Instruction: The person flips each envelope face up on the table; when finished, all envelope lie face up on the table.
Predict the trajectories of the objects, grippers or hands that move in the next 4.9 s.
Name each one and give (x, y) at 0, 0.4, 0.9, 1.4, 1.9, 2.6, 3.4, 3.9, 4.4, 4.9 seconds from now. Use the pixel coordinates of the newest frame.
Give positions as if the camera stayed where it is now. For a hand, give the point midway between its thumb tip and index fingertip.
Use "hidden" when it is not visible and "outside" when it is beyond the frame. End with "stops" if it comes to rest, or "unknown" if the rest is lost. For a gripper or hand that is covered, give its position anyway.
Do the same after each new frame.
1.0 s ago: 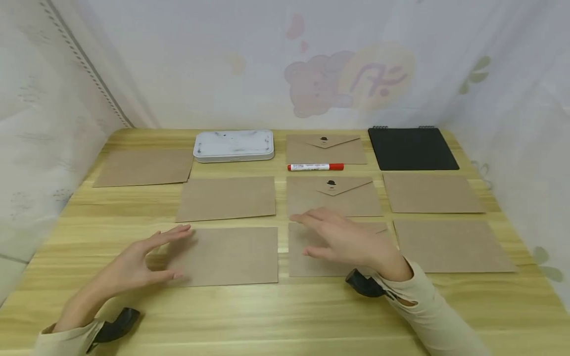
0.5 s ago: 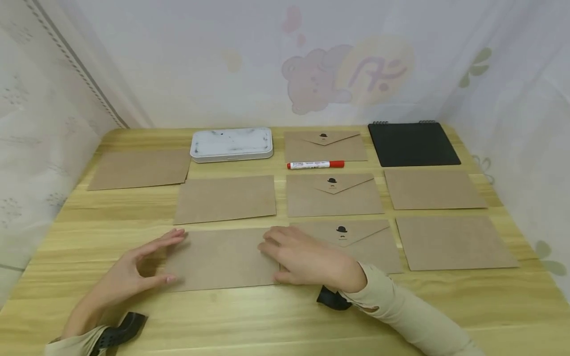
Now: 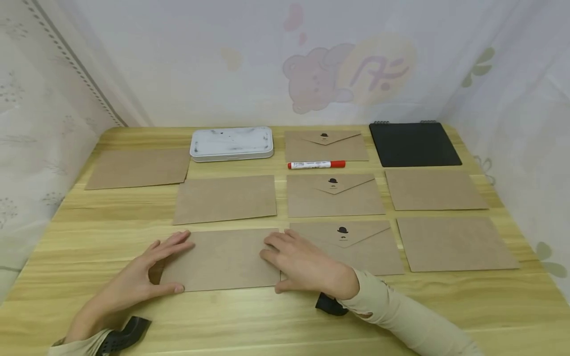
brown paper envelope: (222, 260) (222, 259) (219, 256) (217, 254) (215, 249) (214, 247) (210, 243) (214, 249) (214, 254) (219, 253)
left hand: (179, 269) (181, 271) (184, 277) (180, 274) (169, 266) (167, 259) (149, 249) (142, 239) (158, 254) (168, 257)
right hand: (262, 275) (257, 270) (255, 261) (256, 259) (254, 251) (251, 247) (258, 233) (257, 235) (254, 252) (253, 260)

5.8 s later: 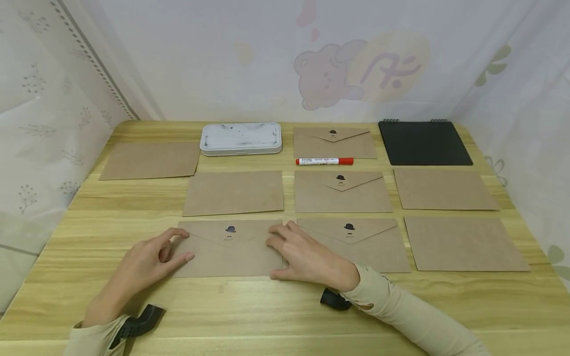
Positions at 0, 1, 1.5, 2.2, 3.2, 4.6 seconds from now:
left hand: (183, 248) (169, 234) (186, 195) (186, 203) (190, 208) (179, 195)
right hand: (261, 262) (274, 228) (267, 204) (272, 202) (269, 198) (262, 179)

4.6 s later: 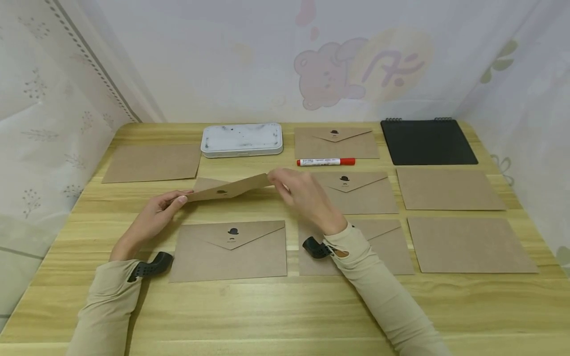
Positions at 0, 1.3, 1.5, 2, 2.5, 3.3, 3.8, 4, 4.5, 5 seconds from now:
left hand: (180, 197) (171, 196) (169, 194) (160, 189) (162, 192) (172, 191) (178, 196) (180, 198) (188, 204) (189, 205)
right hand: (262, 181) (259, 178) (260, 176) (262, 175) (262, 174) (265, 175) (265, 184) (265, 187) (268, 190) (268, 194)

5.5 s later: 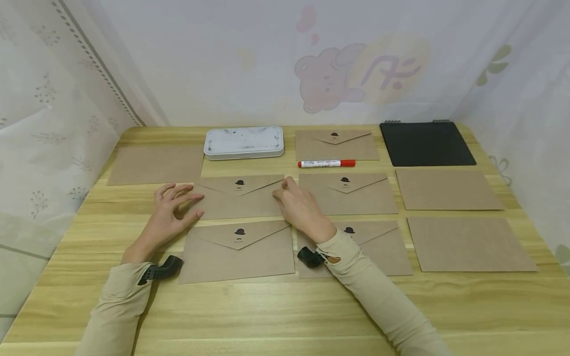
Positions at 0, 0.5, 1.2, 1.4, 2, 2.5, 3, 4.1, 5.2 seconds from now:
brown paper envelope: (158, 165) (158, 165) (158, 165) (158, 165) (152, 163) (150, 162) (144, 150) (149, 150) (160, 163)
left hand: (193, 206) (149, 191) (99, 184) (103, 178) (117, 177) (101, 167) (90, 146) (118, 157) (142, 164)
right hand: (269, 197) (264, 192) (191, 177) (177, 174) (170, 166) (171, 153) (179, 143) (182, 158) (178, 168)

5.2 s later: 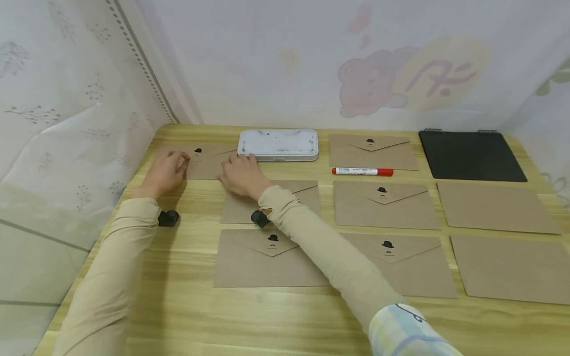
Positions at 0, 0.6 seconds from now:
left hand: (178, 161) (169, 142)
right hand: (213, 168) (296, 151)

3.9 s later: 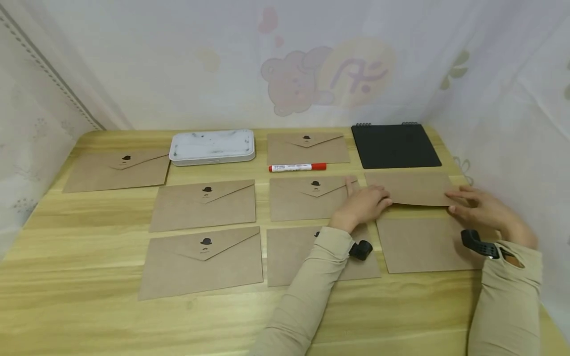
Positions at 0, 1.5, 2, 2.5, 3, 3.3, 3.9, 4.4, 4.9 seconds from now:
brown paper envelope: (412, 189) (424, 180) (425, 179) (422, 174) (420, 176) (422, 176) (425, 175) (418, 183) (414, 188)
left hand: (388, 199) (370, 175) (371, 175) (364, 173) (365, 172) (369, 174) (379, 177) (377, 185) (377, 197)
right hand: (445, 200) (472, 173) (458, 165) (462, 164) (448, 169) (450, 170) (461, 168) (449, 180) (448, 186)

